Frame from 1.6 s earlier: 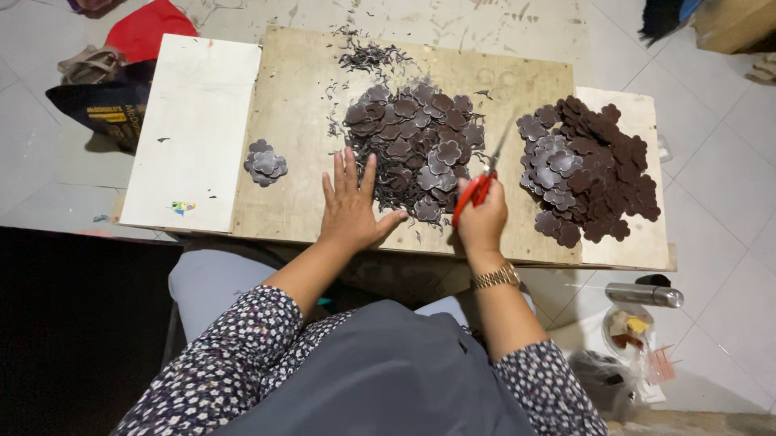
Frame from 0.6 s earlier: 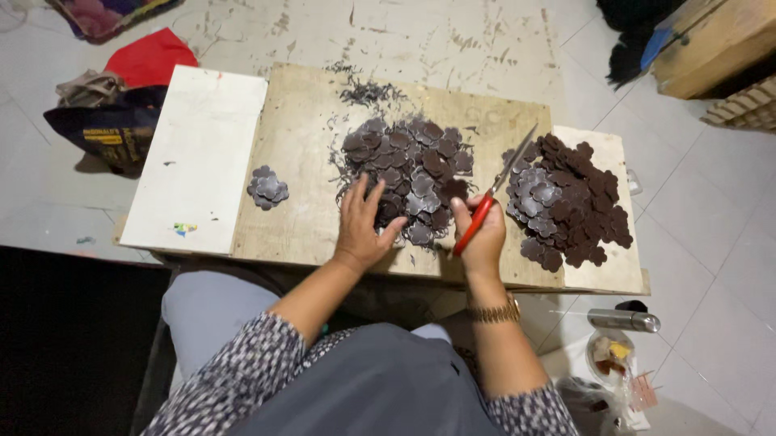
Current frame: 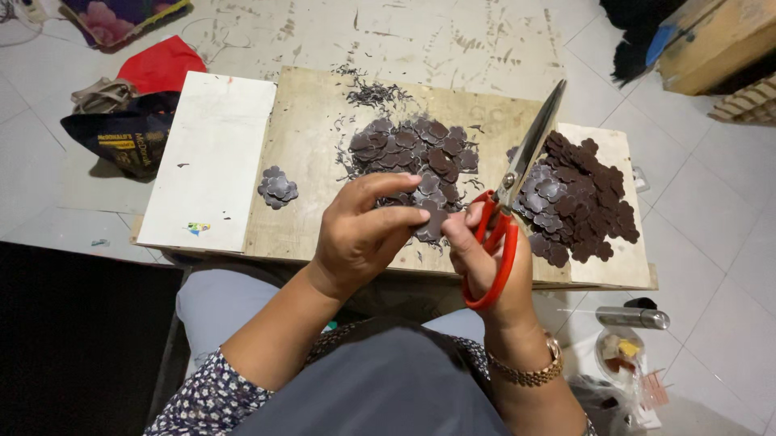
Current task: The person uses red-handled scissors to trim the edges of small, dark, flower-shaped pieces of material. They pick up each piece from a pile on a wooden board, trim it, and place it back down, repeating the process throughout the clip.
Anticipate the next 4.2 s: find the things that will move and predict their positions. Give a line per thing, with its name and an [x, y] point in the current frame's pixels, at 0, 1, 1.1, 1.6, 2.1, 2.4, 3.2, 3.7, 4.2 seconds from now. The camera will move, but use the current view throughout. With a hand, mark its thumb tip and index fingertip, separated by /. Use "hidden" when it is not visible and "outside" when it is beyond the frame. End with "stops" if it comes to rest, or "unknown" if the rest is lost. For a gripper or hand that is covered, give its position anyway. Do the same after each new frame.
red-handled scissors: [504, 200] [438, 248] [435, 250] [421, 246] [428, 251] [428, 251] [419, 256] stops
dark brown flower-shaped piece: [429, 218] [396, 179] [400, 179] [387, 188] [397, 194] [398, 194] [390, 198] [386, 198] [383, 199]
left hand: [411, 219]/[418, 211] [392, 188]/[389, 165] [392, 185]/[388, 176] [386, 194]/[375, 193] [398, 200]/[381, 202] [400, 199]/[383, 203] [391, 203]/[375, 205] [390, 204]/[374, 204] [386, 208]/[373, 191]
right hand: [456, 223]/[472, 224] [414, 270]/[422, 249] [415, 269]/[413, 252] [420, 271]/[398, 260] [431, 276]/[407, 276] [432, 273]/[411, 276] [425, 278]/[403, 283] [427, 276]/[408, 287] [420, 279]/[409, 288]

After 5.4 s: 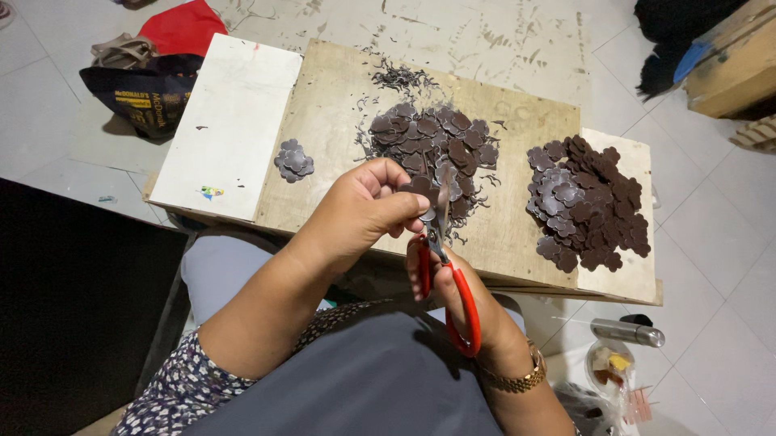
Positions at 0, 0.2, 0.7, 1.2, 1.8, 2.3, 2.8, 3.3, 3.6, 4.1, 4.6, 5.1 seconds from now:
dark brown flower-shaped piece: [418, 195] [418, 196] [418, 195] [425, 200] [432, 202] [429, 200] [427, 200] [425, 202] [422, 201] [412, 197] [410, 192] [405, 196]
left hand: [422, 200]/[409, 192] [420, 197]/[409, 192] [418, 198]/[408, 192] [425, 199]/[421, 204] [432, 198]/[424, 202] [428, 198]/[418, 201] [427, 196]/[419, 200] [427, 194]/[427, 197] [422, 194]/[422, 194] [415, 189]/[417, 192] [413, 185]/[415, 189] [412, 192]/[410, 197]
right hand: [445, 273]/[405, 260] [443, 270]/[407, 258] [446, 272]/[405, 259] [452, 266]/[414, 264] [452, 256]/[421, 262] [451, 262]/[417, 267] [446, 255]/[425, 268] [446, 256]/[417, 253] [444, 258]/[421, 270] [439, 258]/[424, 278] stops

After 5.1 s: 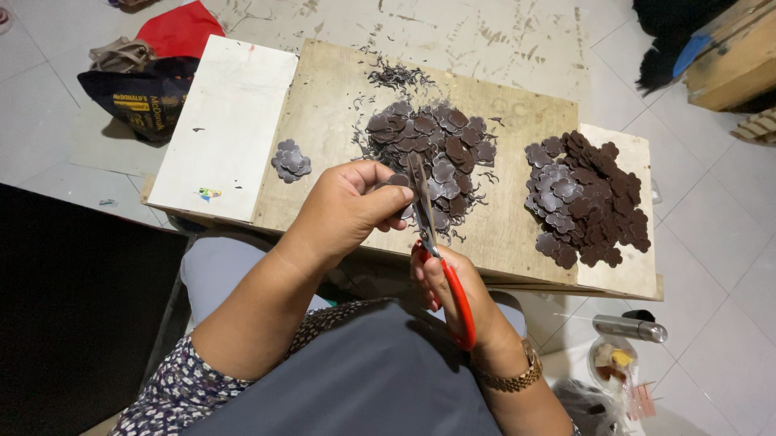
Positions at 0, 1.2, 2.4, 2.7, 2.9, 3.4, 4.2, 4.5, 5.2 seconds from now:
right hand: [430, 257]/[418, 279] [437, 249]/[419, 274] [432, 265]/[409, 271] [433, 263]/[414, 275] [435, 264]/[418, 281] [428, 266]/[411, 281] [424, 269]/[402, 271] [428, 266]/[405, 275] [434, 265]/[403, 264]

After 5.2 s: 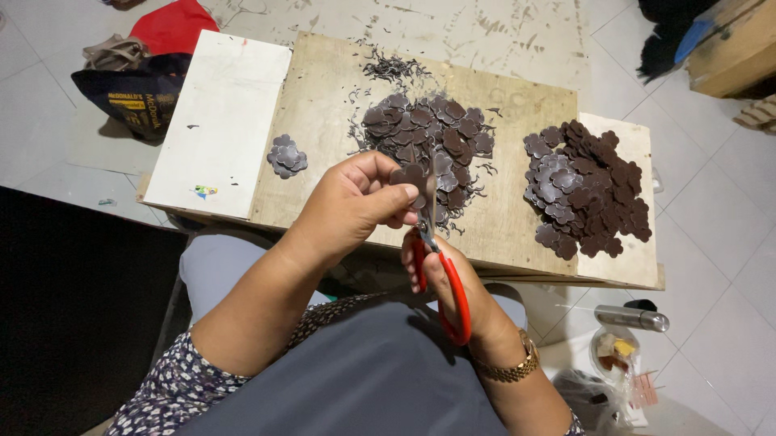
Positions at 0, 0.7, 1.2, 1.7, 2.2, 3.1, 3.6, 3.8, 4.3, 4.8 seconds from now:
dark brown flower-shaped piece: [409, 185] [416, 189] [406, 190] [418, 198] [423, 197] [409, 197] [395, 192] [396, 190] [388, 183] [393, 183]
left hand: [407, 187]/[406, 184] [411, 190]/[411, 189] [404, 187]/[405, 186] [415, 195]/[411, 196] [419, 194]/[410, 201] [406, 190]/[401, 193] [396, 182]/[393, 189] [395, 182]/[392, 188] [392, 176]/[391, 178] [398, 178]/[393, 183]
right hand: [432, 256]/[402, 256] [438, 256]/[404, 261] [432, 253]/[403, 256] [441, 253]/[403, 250] [439, 244]/[413, 258] [434, 247]/[418, 268] [427, 249]/[420, 274] [428, 249]/[419, 273] [425, 247]/[413, 275] [428, 247]/[410, 271]

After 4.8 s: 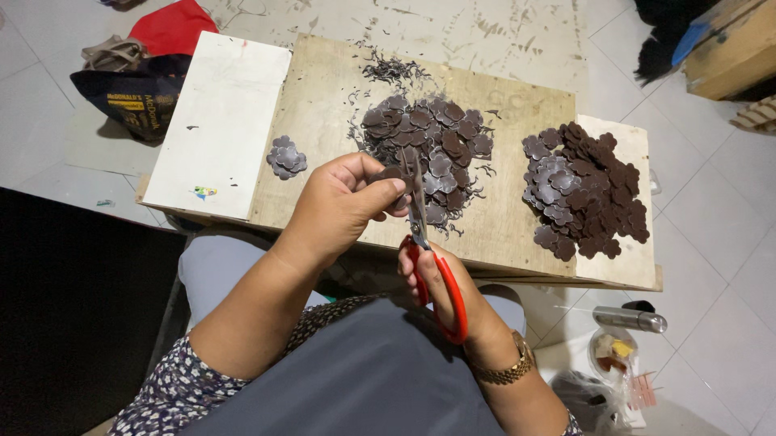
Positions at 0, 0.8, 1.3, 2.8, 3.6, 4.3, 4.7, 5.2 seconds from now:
right hand: [425, 251]/[407, 274] [424, 251]/[410, 276] [422, 254]/[411, 280] [420, 257]/[409, 278] [421, 258]/[409, 278] [420, 262]/[402, 272] [422, 259]/[409, 276] [419, 266]/[398, 269]

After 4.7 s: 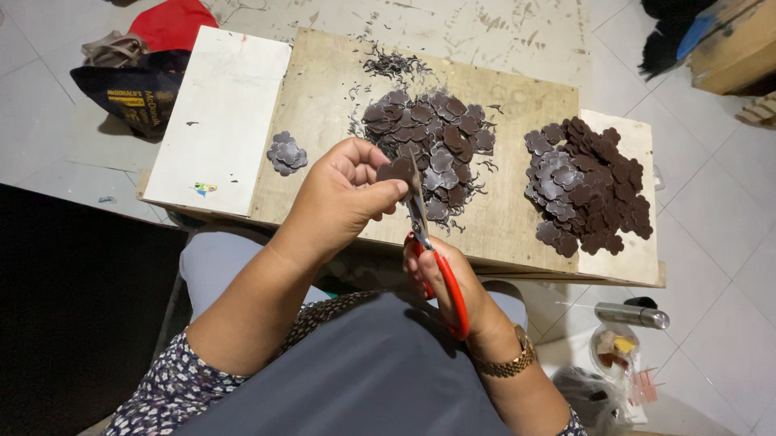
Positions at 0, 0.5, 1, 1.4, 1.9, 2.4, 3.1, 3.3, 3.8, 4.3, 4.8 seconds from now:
dark brown flower-shaped piece: [396, 177] [399, 181] [400, 180] [410, 187] [417, 194] [422, 200] [419, 194] [412, 193] [408, 195] [406, 195] [392, 191]
left hand: [400, 185]/[388, 167] [403, 190]/[392, 172] [403, 188]/[392, 173] [414, 193]/[404, 182] [417, 194]/[412, 189] [421, 199]/[417, 199] [418, 196]/[414, 193] [412, 191]/[412, 189] [410, 191]/[411, 194] [408, 190]/[411, 191] [401, 186]/[400, 188]
right hand: [426, 254]/[412, 271] [422, 260]/[401, 264] [425, 258]/[406, 267] [428, 268]/[399, 263] [437, 267]/[399, 255] [439, 261]/[404, 258] [439, 248]/[419, 267] [434, 247]/[416, 268] [431, 256]/[407, 263] [429, 252]/[414, 272] [424, 254]/[414, 275]

